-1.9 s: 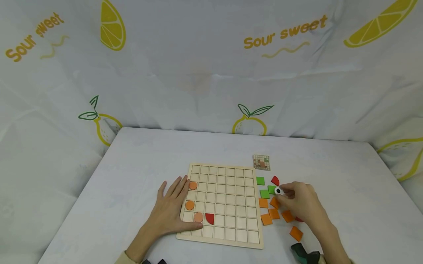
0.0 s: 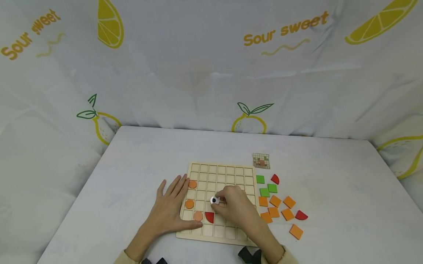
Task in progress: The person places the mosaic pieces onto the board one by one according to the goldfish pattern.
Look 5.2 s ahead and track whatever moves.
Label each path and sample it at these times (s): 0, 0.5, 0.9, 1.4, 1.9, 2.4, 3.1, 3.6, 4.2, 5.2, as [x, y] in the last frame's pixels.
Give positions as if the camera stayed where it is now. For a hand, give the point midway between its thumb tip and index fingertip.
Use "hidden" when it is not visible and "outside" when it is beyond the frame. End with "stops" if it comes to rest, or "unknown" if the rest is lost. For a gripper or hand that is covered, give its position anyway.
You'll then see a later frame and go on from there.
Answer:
orange square tile: [266, 218] [266, 218] [266, 218] [266, 218] [266, 218] [266, 218] [266, 218] [267, 218] [268, 216] [243, 203]
right hand: [219, 206] [214, 207] [214, 208] [214, 209] [233, 206] [261, 209] [267, 220] [269, 222] [269, 219] [244, 206]

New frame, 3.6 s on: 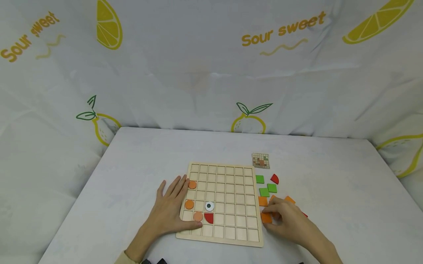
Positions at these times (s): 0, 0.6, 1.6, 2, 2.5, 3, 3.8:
orange square tile: [266, 218] [267, 216] [242, 203] [232, 198] [219, 195] [211, 193] [210, 194]
right hand: [268, 222] [269, 219] [244, 206] [234, 201] [221, 197] [211, 196] [211, 197]

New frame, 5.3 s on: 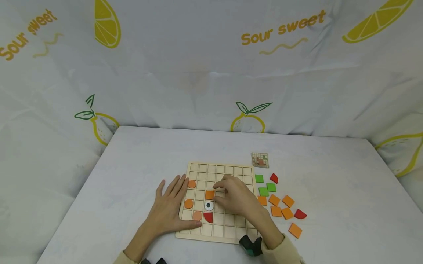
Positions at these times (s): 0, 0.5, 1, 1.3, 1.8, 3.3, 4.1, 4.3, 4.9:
red quarter-circle tile: [274, 179] [274, 179] [274, 179] [274, 179] [274, 178] [267, 175] [248, 177] [242, 179] [225, 182]
right hand: [218, 195] [241, 191] [268, 181] [278, 180] [277, 181] [273, 180] [255, 181] [250, 182] [231, 186]

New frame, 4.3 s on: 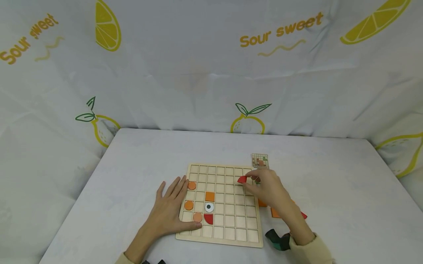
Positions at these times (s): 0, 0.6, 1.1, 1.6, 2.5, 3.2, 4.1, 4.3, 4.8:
red quarter-circle tile: [242, 180] [225, 183] [217, 186] [213, 186] stops
right hand: [250, 183] [231, 187] [224, 189] [221, 189] [218, 188] [219, 189] [226, 188] [234, 188] [255, 193]

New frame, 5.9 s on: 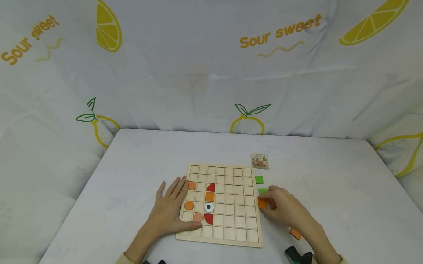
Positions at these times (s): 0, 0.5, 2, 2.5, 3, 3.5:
orange square tile: [262, 203] [263, 203] [238, 200] [227, 198] [221, 197] [220, 196]
right hand: [264, 206] [265, 207] [239, 202] [228, 200] [223, 200] [221, 198]

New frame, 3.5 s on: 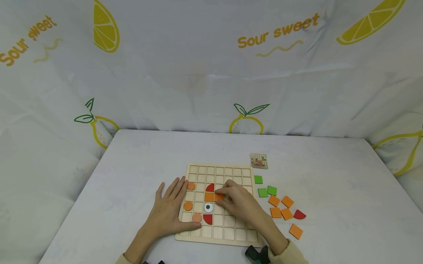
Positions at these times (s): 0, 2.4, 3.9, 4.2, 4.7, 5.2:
orange square tile: [276, 213] [276, 213] [260, 206] [249, 205] [236, 204] [226, 205]
right hand: [220, 198] [277, 216] [260, 210] [249, 209] [236, 208] [227, 208]

